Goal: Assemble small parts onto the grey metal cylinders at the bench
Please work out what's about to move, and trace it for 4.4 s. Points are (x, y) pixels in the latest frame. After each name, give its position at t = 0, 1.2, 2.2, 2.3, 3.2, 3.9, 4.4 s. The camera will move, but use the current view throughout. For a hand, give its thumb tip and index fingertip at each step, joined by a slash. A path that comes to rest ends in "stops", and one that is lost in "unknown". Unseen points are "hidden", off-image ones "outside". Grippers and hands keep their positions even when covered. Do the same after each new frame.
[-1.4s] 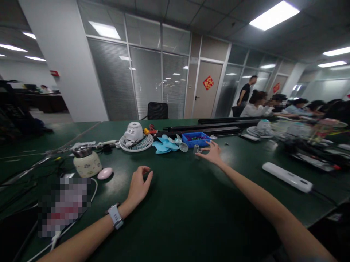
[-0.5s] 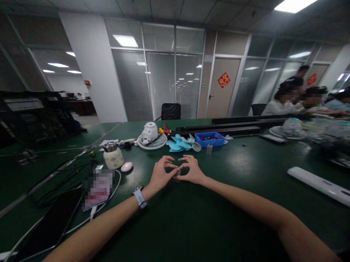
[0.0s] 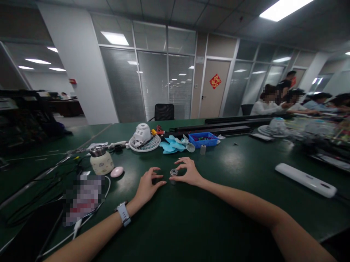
grey metal cylinder: (173, 175) (203, 150) (203, 150) (203, 150) (198, 156) (185, 167) (183, 170)
left hand: (164, 182)/(160, 172) (153, 169)/(148, 166) (155, 170)/(148, 167) (155, 170)/(148, 167) (159, 172)/(153, 167) (186, 164)/(182, 157) (169, 181)/(166, 171)
right hand: (172, 179)/(176, 173) (164, 184)/(161, 178) (212, 143)/(213, 144) (212, 144)/(213, 144) (196, 158)/(199, 154) (184, 173)/(186, 169) (182, 175)/(184, 167)

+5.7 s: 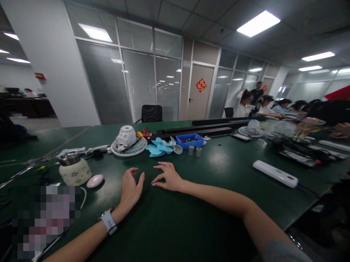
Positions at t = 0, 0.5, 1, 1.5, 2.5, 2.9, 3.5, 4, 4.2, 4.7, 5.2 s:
grey metal cylinder: (199, 152) hidden hidden hidden hidden hidden hidden (198, 152) (185, 162) (169, 178) (164, 177)
left hand: (143, 173)/(137, 169) (145, 173)/(138, 170) (145, 172)/(137, 170) (144, 173)/(136, 170) (143, 174)/(137, 170) (143, 174)/(137, 170) (143, 175)/(137, 170) (142, 174)/(136, 169) (145, 174)/(140, 168) (169, 175)/(171, 172) (162, 170)/(161, 166)
right hand: (153, 186)/(153, 183) (193, 143)/(193, 142) (194, 146)/(194, 146) (192, 145)/(192, 145) (193, 146)/(193, 146) (193, 146)/(193, 146) (193, 146)/(193, 146) (196, 152)/(198, 148) (183, 165)/(182, 157) (164, 182)/(162, 171) (163, 184)/(162, 174)

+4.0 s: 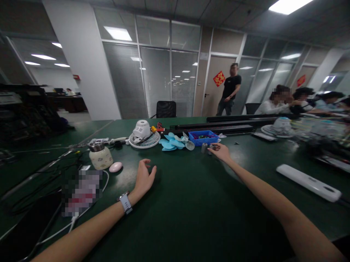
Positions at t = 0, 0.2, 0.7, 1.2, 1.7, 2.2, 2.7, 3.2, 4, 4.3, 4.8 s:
grey metal cylinder: (210, 150) (196, 158) (178, 173) (174, 171) (174, 172) (218, 151) stops
left hand: (154, 166)/(149, 161) (156, 166)/(152, 160) (179, 169)/(181, 166) (172, 163)/(172, 160) (166, 180)/(165, 170) (161, 168)/(159, 165) (157, 166)/(155, 163) (153, 169)/(152, 163) stops
right hand: (208, 149)/(210, 145) (194, 161)/(194, 153) (174, 175)/(172, 164) (173, 177)/(173, 168) (173, 178)/(173, 168) (214, 151)/(217, 147) (211, 149)/(217, 140) (157, 179)/(154, 179) (211, 142)/(209, 136) (219, 146)/(218, 141) (219, 146)/(217, 145)

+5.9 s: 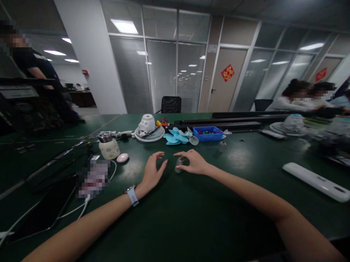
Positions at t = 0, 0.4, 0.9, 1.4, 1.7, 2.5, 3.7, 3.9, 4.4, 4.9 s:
grey metal cylinder: (179, 166) (176, 167) (173, 169) (175, 167) (176, 166) hidden (206, 144) stops
left hand: (166, 161)/(163, 153) (176, 166)/(171, 151) (173, 164)/(167, 152) (166, 171)/(161, 160) (168, 174)/(165, 161) (158, 165)/(161, 172) (159, 162)/(160, 169) (159, 163)/(159, 166) (159, 163)/(157, 164) (160, 163)/(157, 164)
right hand: (178, 168)/(175, 156) (174, 174)/(176, 160) (173, 175)/(179, 163) (174, 175)/(176, 160) (176, 174)/(174, 162) (192, 150)/(191, 140) (203, 138)/(204, 138) (205, 138)/(206, 138) (206, 137)/(207, 138) (211, 137)/(213, 133)

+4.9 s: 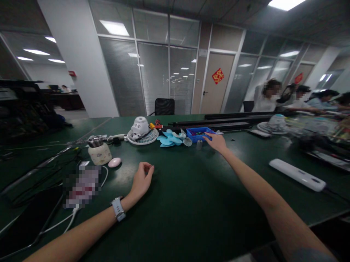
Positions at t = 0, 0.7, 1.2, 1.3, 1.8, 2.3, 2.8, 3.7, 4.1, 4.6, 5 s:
grey metal cylinder: hidden (197, 154) (170, 169) (172, 169) (170, 168) (179, 161) (209, 145) stops
left hand: (153, 166)/(150, 166) (154, 166)/(151, 165) (167, 165)/(159, 154) (172, 165)/(166, 152) (169, 158)/(161, 148) (165, 174)/(159, 161) (157, 164)/(154, 159) stops
right hand: (204, 138)/(205, 134) (196, 155)/(195, 149) (166, 176)/(166, 166) (167, 175)/(167, 168) (166, 175)/(167, 168) (176, 166)/(177, 159) (207, 144)/(209, 143) (180, 150)/(179, 149) (212, 139)/(212, 139) (211, 139)/(211, 140) (196, 145)/(198, 139)

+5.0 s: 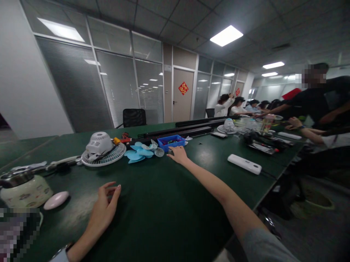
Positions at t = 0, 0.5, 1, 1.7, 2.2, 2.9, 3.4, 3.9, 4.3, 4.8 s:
grey metal cylinder: (170, 154) (161, 163) (151, 175) (151, 177) (150, 177) (171, 154) stops
left hand: (121, 186)/(115, 183) (122, 186)/(115, 183) (143, 177)/(136, 166) (145, 170)/(138, 159) (132, 194)/(127, 181) (121, 184)/(117, 179) (118, 184)/(114, 181) stops
right hand: (167, 155)/(169, 148) (158, 165)/(157, 157) (150, 183)/(149, 164) (150, 186)/(150, 164) (150, 186)/(149, 167) (170, 156)/(172, 146) (130, 199)/(130, 192) (165, 145)/(166, 146) (170, 148)/(171, 148) (178, 147)/(180, 143)

